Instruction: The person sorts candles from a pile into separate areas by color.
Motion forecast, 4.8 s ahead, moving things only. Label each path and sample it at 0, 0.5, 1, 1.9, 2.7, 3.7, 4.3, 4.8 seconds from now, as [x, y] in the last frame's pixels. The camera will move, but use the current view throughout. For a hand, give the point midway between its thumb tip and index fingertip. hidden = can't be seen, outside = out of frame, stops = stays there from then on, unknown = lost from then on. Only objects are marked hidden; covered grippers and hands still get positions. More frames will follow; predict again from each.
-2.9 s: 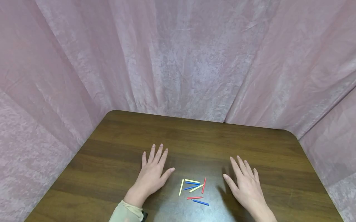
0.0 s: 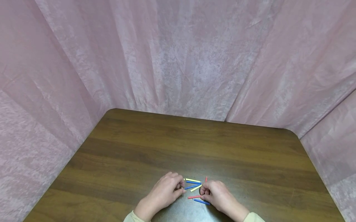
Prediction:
red candle: [195, 197] [195, 197] [196, 197] [197, 194] [200, 184] [201, 173] [202, 170] [201, 170]
left hand: [183, 189] [183, 189] [183, 189] [184, 190] [186, 190] [190, 191] [195, 191] [198, 191]
right hand: [200, 197] [200, 196] [200, 195] [202, 192] [204, 184] [205, 173] [205, 171] [205, 170]

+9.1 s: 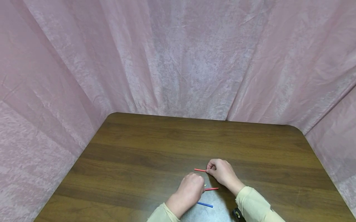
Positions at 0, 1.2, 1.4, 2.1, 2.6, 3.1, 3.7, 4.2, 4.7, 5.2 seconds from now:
red candle: [211, 189] [209, 187] [208, 187] [203, 184] [200, 181] [198, 179] [199, 176] [198, 175] [199, 172] [200, 169]
left hand: [198, 189] [198, 187] [197, 185] [192, 183] [190, 181] [189, 178] [190, 175] [190, 174] [190, 171] [191, 168]
right hand: [206, 171] [207, 170] [207, 170] [208, 171] [210, 174] [211, 179] [210, 186] [210, 191] [209, 194] [208, 199]

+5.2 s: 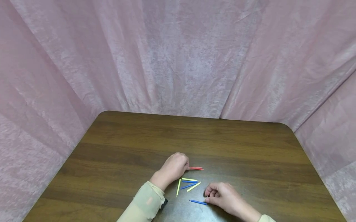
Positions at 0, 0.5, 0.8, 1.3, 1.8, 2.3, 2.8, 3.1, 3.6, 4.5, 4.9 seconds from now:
blue candle: [199, 202] [199, 202] [199, 202] [199, 202] [198, 202] [198, 202] [198, 201] [198, 200] [200, 198] [203, 194] [204, 193]

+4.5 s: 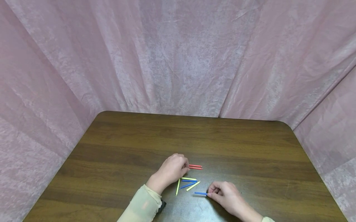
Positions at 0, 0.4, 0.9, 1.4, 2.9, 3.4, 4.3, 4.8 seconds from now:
blue candle: [202, 194] [203, 192] [206, 189] [209, 185] [215, 178] stops
left hand: [186, 169] [186, 173] [185, 176] [185, 179] [183, 185] [182, 185] [180, 186] [179, 185]
right hand: [206, 194] [208, 192] [210, 190] [213, 186] [219, 178] stops

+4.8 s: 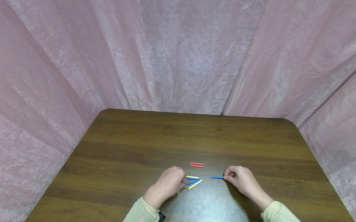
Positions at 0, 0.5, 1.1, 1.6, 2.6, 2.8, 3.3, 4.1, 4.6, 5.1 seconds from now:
blue candle: [191, 183] [191, 184] [191, 184] [193, 182] [197, 182] [198, 182] [200, 180] [205, 177] [207, 176] [209, 176]
left hand: [181, 184] [180, 184] [180, 183] [181, 182] [186, 182] [188, 181] [191, 179] [195, 177] [198, 175] [200, 174]

